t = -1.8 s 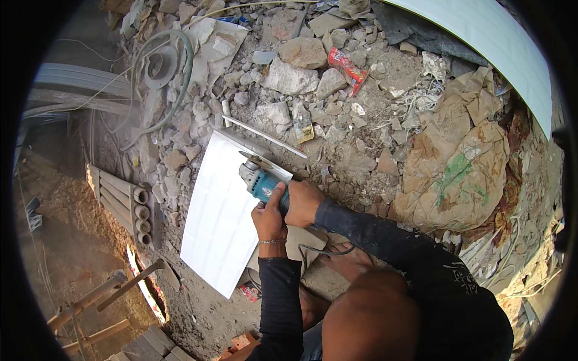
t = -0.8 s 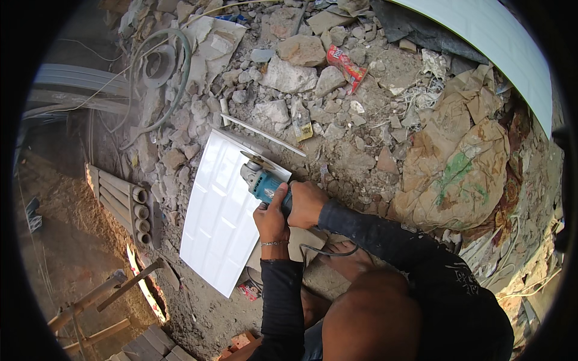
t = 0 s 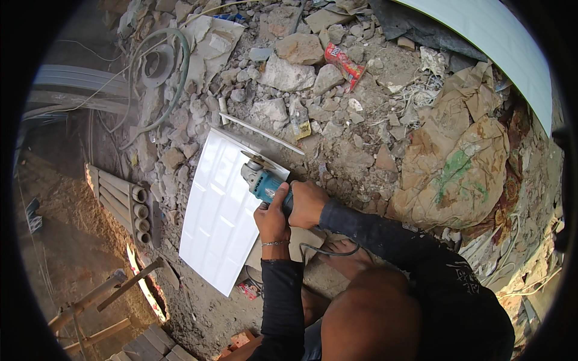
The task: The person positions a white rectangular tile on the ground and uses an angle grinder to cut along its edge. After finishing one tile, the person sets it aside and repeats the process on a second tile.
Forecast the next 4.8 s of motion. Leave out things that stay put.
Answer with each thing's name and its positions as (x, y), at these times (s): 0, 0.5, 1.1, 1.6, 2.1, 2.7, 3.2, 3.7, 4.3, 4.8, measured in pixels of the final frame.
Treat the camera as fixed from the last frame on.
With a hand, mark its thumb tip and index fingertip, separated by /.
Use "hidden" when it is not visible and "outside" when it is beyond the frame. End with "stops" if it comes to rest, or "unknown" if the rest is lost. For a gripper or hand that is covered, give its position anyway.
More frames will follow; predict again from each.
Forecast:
teal angle grinder: (266, 184) (265, 184) (266, 187) (267, 187) (269, 188) (271, 191) (274, 192) (277, 193) stops
left hand: (284, 186)/(283, 188) (284, 188)/(283, 188) (285, 190)/(286, 191) (287, 191)/(287, 191) (289, 191)/(289, 193) (292, 194)/(292, 194) (294, 195)/(294, 195) (297, 197)/(295, 196) stops
right hand: (295, 215)/(299, 198) (294, 216)/(299, 200) (296, 217)/(301, 202) (297, 218)/(301, 200) (300, 219)/(303, 202) (304, 222)/(307, 203) (305, 223)/(309, 205) (308, 225)/(311, 206) stops

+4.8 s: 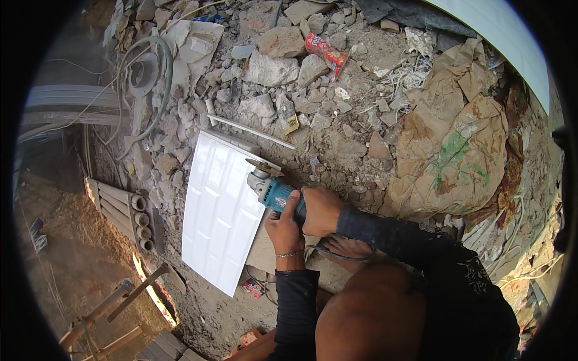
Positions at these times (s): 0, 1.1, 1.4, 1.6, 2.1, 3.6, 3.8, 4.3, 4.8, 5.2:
teal angle grinder: (274, 193) (276, 194) (274, 193) (273, 192) (273, 192) (274, 192) (276, 194) (260, 198) (216, 172) (201, 156)
left hand: (294, 194)/(293, 193) (296, 195)/(295, 194) (294, 194)/(292, 193) (293, 194)/(290, 193) (291, 193)/(289, 192) (293, 192)/(292, 192) (295, 194)/(296, 195) (280, 197)/(281, 200) (232, 171)/(233, 174) (210, 151)/(213, 154)
right hand: (308, 221)/(310, 203) (310, 223)/(311, 203) (308, 221)/(310, 203) (306, 221)/(309, 203) (306, 221)/(308, 201) (307, 219)/(308, 201) (310, 222)/(311, 203) (302, 227)/(300, 203) (250, 199)/(251, 175) (223, 177)/(228, 157)

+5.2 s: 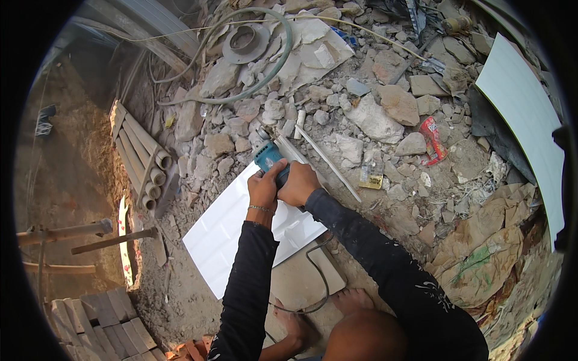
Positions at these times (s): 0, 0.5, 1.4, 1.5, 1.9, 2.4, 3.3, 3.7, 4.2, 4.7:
left hand: (283, 161)/(281, 164) (284, 159)/(282, 162) (281, 158)/(283, 161) (281, 158)/(283, 161) (281, 157)/(282, 160) (281, 159)/(282, 161) (285, 163)/(285, 166) (287, 167)/(287, 170) (289, 170)/(289, 171) (291, 171)/(291, 174)
right hand: (281, 191)/(292, 175) (282, 188)/(293, 176) (282, 188)/(292, 175) (281, 187)/(291, 175) (280, 188)/(291, 175) (278, 189)/(291, 176) (282, 194)/(293, 181) (285, 198)/(296, 184) (287, 202)/(298, 187) (289, 204)/(300, 189)

